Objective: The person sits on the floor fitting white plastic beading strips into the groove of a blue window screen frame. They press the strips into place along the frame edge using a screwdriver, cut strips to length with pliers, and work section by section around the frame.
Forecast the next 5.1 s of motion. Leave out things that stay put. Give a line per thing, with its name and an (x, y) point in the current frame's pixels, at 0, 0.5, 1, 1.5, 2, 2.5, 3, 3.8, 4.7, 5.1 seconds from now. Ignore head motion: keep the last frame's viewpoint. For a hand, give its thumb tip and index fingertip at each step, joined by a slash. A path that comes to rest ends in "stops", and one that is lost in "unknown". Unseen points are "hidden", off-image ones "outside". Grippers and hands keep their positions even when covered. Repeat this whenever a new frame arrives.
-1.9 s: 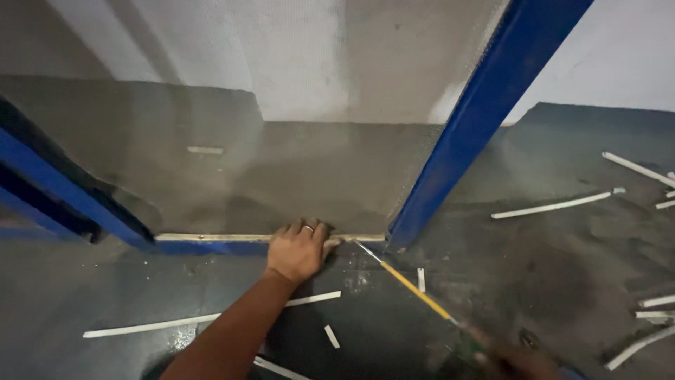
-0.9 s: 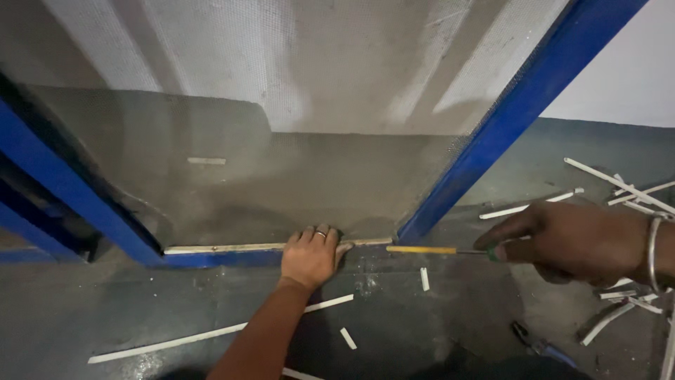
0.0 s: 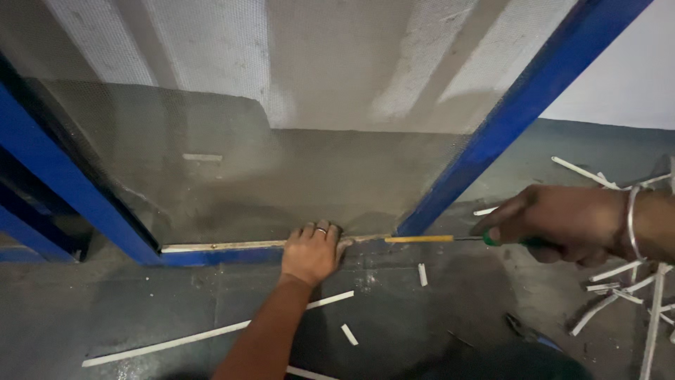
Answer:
yellow-shafted screwdriver with green handle: (451, 239) (441, 259) (457, 284) (438, 247) (440, 289) (445, 249) (437, 280) (433, 271) (458, 267) (461, 267)
left hand: (348, 241)/(333, 230) (348, 244)/(334, 237) (343, 242)/(329, 232) (342, 241)/(332, 235) (339, 239)/(325, 231) (338, 241)/(325, 232) (336, 239)/(323, 229) (337, 241)/(324, 232) (345, 253)/(324, 227) (348, 256)/(327, 225)
right hand: (496, 237)/(483, 231) (488, 279)/(478, 270) (495, 303)/(489, 297) (477, 257)/(481, 257) (479, 300)/(474, 298) (485, 256)/(479, 253) (474, 290)/(468, 289) (460, 287)/(450, 276) (510, 307)/(483, 266) (522, 295)/(485, 264)

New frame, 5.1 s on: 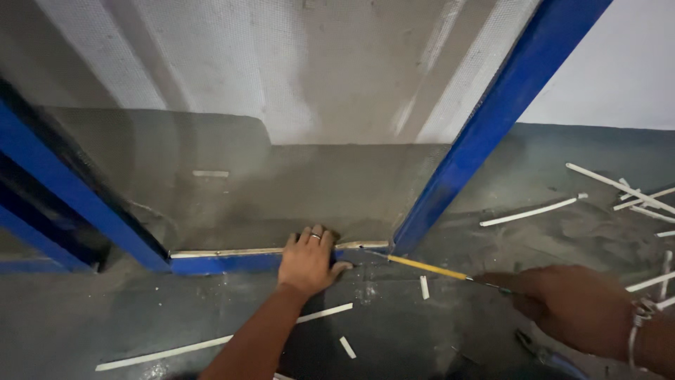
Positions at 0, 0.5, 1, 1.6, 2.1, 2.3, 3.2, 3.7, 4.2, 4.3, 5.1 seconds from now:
yellow-shafted screwdriver with green handle: (462, 277) (458, 244) (454, 285) (463, 295) (455, 245) (454, 236) (452, 269) (448, 263) (432, 268) (445, 274) (446, 306)
blue window screen frame with mesh: (287, 132) (287, 132) (287, 132) (287, 132) (287, 132) (287, 132) (287, 132) (287, 132) (287, 132) (287, 132) (279, 116)
short off-white beading strip piece: (363, 245) (363, 245) (363, 245) (363, 245) (363, 245) (363, 245) (363, 245) (363, 245) (361, 238) (363, 239) (186, 307)
left hand: (350, 266)/(330, 235) (348, 268)/(326, 235) (347, 270)/(323, 238) (352, 267)/(332, 236) (351, 267)/(332, 236) (350, 270)/(332, 242) (347, 271)/(331, 240) (349, 268)/(329, 231) (346, 268)/(328, 232) (352, 261)/(336, 230) (184, 255)/(145, 243)
right hand: (525, 306)/(487, 274) (521, 257)/(484, 246) (504, 319)/(482, 292) (518, 334)/(496, 315) (506, 262)/(485, 248) (504, 244)/(475, 235) (486, 282)/(465, 266) (480, 281)/(465, 259) (451, 280)/(435, 258) (462, 286)/(448, 266) (410, 255)/(424, 230)

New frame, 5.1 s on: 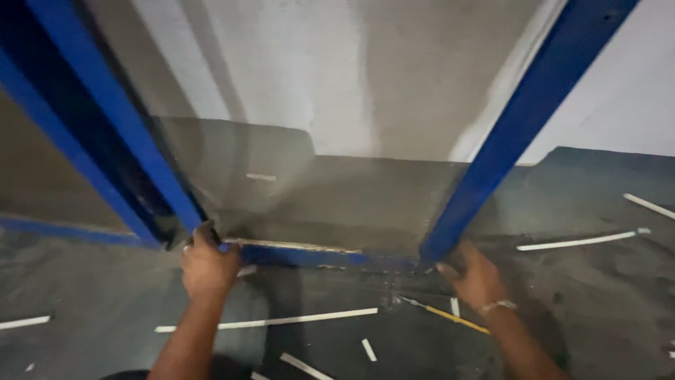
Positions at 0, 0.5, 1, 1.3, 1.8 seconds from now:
yellow-shafted screwdriver with green handle: (475, 327) (484, 310) (415, 225) (407, 226) (386, 199)
blue window screen frame with mesh: (327, 132) (342, 132) (338, 134) (341, 134) (358, 136)
left hand: (237, 246)/(207, 233) (232, 243)/(181, 244) (254, 241)/(201, 242) stops
right hand: (441, 271)/(457, 249) (517, 320)/(502, 302) (445, 231)/(433, 221) (439, 231)/(426, 218) (416, 199)/(420, 197)

